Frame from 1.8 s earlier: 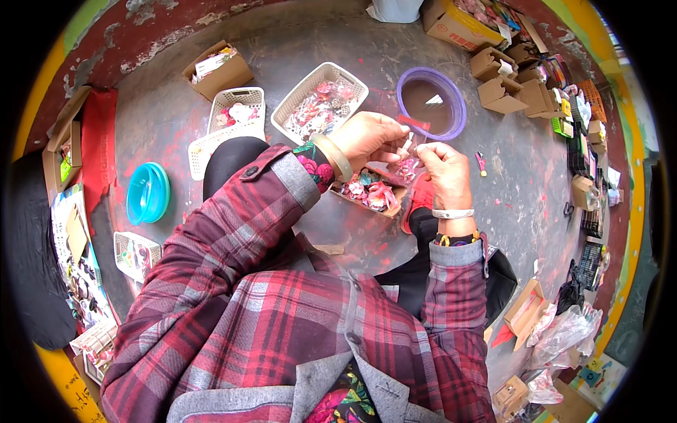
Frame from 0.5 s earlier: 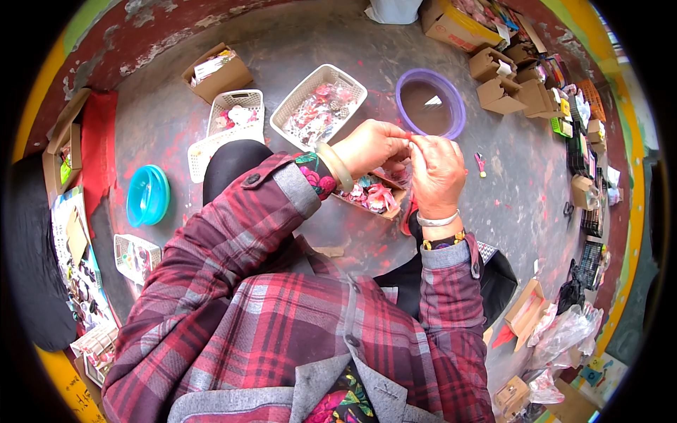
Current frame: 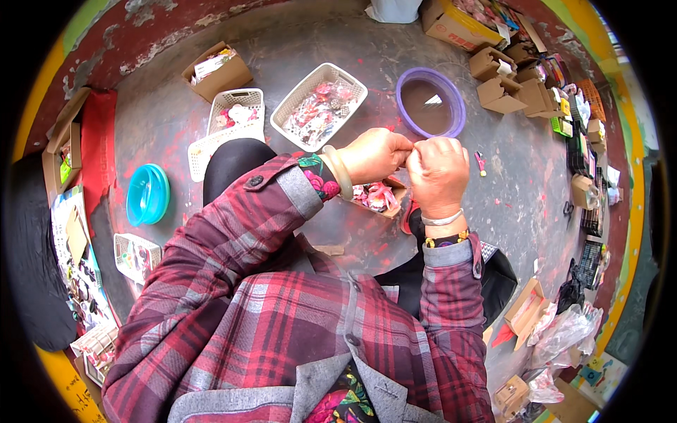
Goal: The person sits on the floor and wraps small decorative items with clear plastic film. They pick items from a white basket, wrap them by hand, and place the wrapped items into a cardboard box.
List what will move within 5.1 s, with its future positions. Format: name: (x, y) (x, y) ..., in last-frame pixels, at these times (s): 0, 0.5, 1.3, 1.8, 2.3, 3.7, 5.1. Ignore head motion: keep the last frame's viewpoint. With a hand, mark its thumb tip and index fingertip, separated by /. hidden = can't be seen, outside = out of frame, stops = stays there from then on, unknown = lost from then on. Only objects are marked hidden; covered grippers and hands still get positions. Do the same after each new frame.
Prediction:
clear plastic bag with pink ornament: (400, 166) (402, 164) (402, 144) (397, 142) (401, 145) (395, 136) (397, 138)
thin red plastic strip: (432, 140) (450, 145) hidden hidden (429, 147) hidden hidden
left hand: (407, 154)/(410, 150) (408, 139)/(414, 143) (394, 117)/(403, 121) (393, 114)/(402, 119) (394, 116)/(403, 121) (388, 106)/(397, 112) (392, 109)/(401, 117)
right hand: (419, 150)/(420, 149) (471, 144)/(469, 140) (403, 161)/(404, 162) (391, 180)/(389, 178) (430, 145)/(429, 145) (429, 148)/(428, 153) (438, 165)/(441, 161)

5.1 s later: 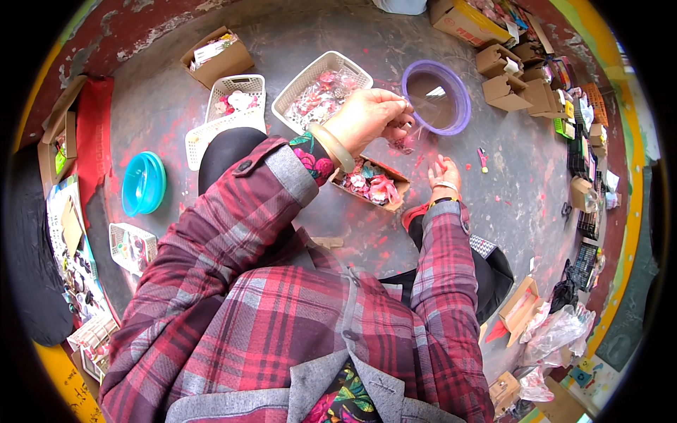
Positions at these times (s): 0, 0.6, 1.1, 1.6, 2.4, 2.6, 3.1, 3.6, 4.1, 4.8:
clear plastic bag with pink ornament: (406, 133) (407, 134) (409, 135) (417, 135) (421, 143) (427, 143) (436, 147) (434, 153) (434, 156) (430, 148)
left hand: (403, 103)/(412, 111) (403, 103)/(412, 110) (407, 104)/(415, 112) (413, 103)/(420, 109) (422, 111)/(428, 119) (425, 109)/(431, 117) (431, 114)/(437, 119) (432, 116)/(437, 121) (433, 117)/(442, 119) (433, 113)/(439, 104)
right hand: (442, 159)/(444, 155) (453, 151)/(436, 153) (446, 160)/(445, 165) (490, 153)/(462, 157) (504, 140)/(488, 127) (458, 131)/(457, 120) (462, 131)/(457, 129) (463, 136)/(458, 123) (467, 139)/(461, 127) (468, 137)/(460, 128)

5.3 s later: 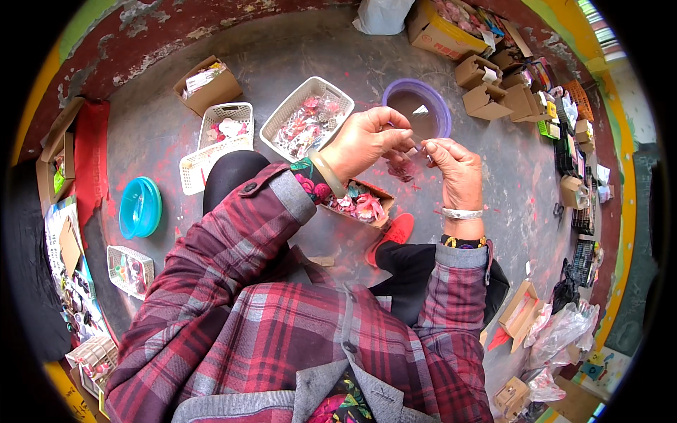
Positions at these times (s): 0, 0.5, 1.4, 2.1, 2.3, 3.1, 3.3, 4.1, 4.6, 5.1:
clear plastic bag with pink ornament: (405, 163) (407, 164) (400, 170) (405, 169) (408, 175) (408, 173) (399, 164) (290, 145) hidden hidden
left hand: (407, 135)/(410, 131) (409, 134)/(410, 138) (413, 150)/(408, 151) (403, 124)/(403, 139) (401, 130)/(403, 141) (400, 145)/(403, 148) (384, 134)/(387, 137) (282, 132)/(281, 132) (291, 158)/(292, 158) (191, 182)/(195, 184)
right hand: (431, 146)/(426, 143) (431, 145)/(429, 149) (421, 147)/(420, 153) (434, 140)/(430, 154) (437, 135)/(431, 153) (447, 137)/(439, 155) (486, 136)/(468, 153) (452, 147)/(444, 173) (427, 141)/(423, 167) (416, 150)/(416, 173)

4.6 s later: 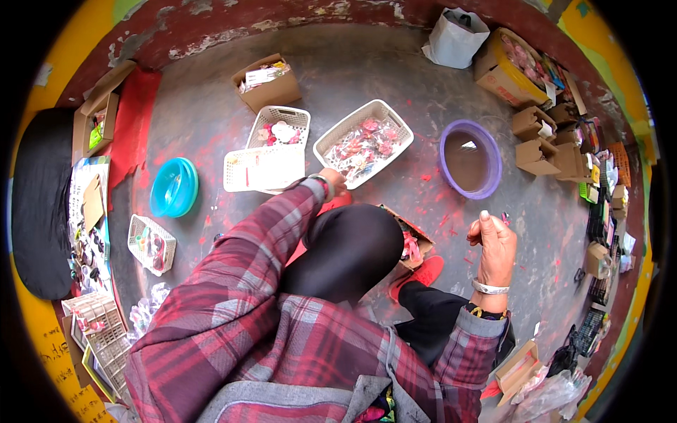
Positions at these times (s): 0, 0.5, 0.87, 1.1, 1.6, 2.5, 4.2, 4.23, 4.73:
small clear bag with red strip: hidden hidden hidden hidden hidden (311, 157) (454, 232) stops
left hand: (345, 179)/(346, 178) (240, 175)/(243, 178) (277, 174)/(269, 172) (283, 174)/(269, 168) (279, 174)/(273, 167) (315, 146)/(319, 153) (450, 228)/(452, 227) (450, 228)/(452, 226) (453, 228)/(459, 227)
right hand: (488, 213)/(477, 236) (475, 217)/(467, 238) (460, 211)/(455, 231) (457, 212)/(453, 231) (453, 214)/(451, 233) (447, 221)/(445, 230) (459, 236)/(457, 232) stops

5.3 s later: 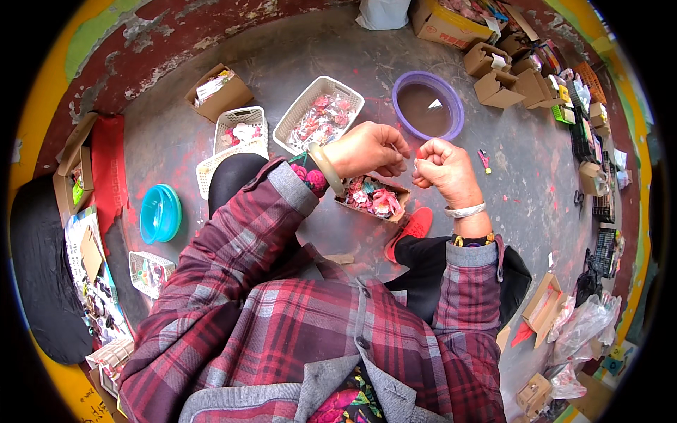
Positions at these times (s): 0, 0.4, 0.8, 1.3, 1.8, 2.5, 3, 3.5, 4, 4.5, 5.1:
small clear bag with red strip: (410, 161) (407, 164) (412, 161) (407, 154) (401, 148) (387, 124) (393, 128) stops
pink ribbon bow: (386, 201) (386, 201) (386, 201) (386, 201) (386, 201) (386, 201) (386, 205) (384, 192) (393, 185) (399, 181) (410, 173)
left hand: (402, 158)/(406, 157) (402, 159)/(408, 156) (408, 163)/(408, 158) (400, 159)/(401, 153) (393, 148)/(399, 140) (368, 125)/(364, 126) (374, 130)/(370, 130) stops
right hand: (417, 160)/(418, 157) (412, 161)/(419, 160) (413, 163)/(420, 163) (410, 160)/(416, 159) (408, 154)/(405, 148) (407, 158)/(407, 156) (379, 196)/(393, 200) (393, 188)/(393, 190) (410, 176)/(401, 176) (408, 171)/(396, 171) (421, 160)/(411, 160)

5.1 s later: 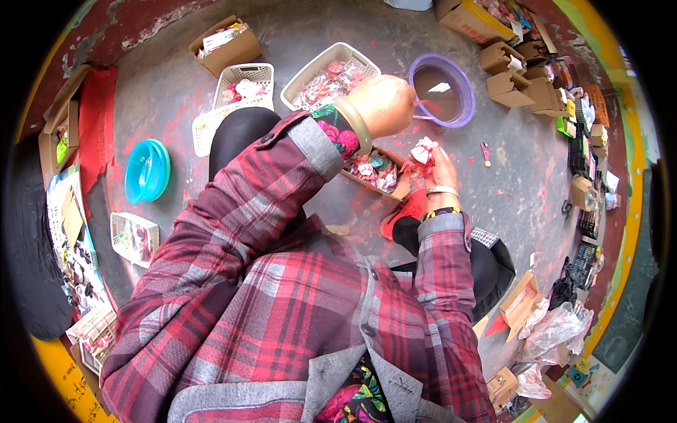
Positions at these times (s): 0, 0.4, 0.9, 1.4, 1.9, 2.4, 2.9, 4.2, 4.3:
small clear bag with red strip: (426, 107) (428, 108) (438, 107) (437, 120) (439, 127) (431, 151) (429, 162) (442, 141) (442, 141)
pink ribbon bow: (424, 153) (467, 134) (483, 138) (491, 138) (487, 132) (470, 153) (456, 158) (459, 150) (459, 149)
left hand: (409, 105)/(403, 104) (411, 109)/(406, 104) (432, 116)/(429, 123) (430, 128)/(423, 131) (431, 134)/(423, 133) (428, 157)/(420, 155) (425, 160)/(421, 156) (446, 150)/(446, 149) (446, 152)/(446, 149)
right hand: (437, 142)/(426, 141) (483, 130)/(470, 119) (494, 136)/(487, 122) (501, 143)/(497, 127) (496, 139)/(495, 126) (476, 152)/(477, 139) (463, 153)/(461, 145) (470, 144)/(467, 139) (471, 145)/(467, 140)

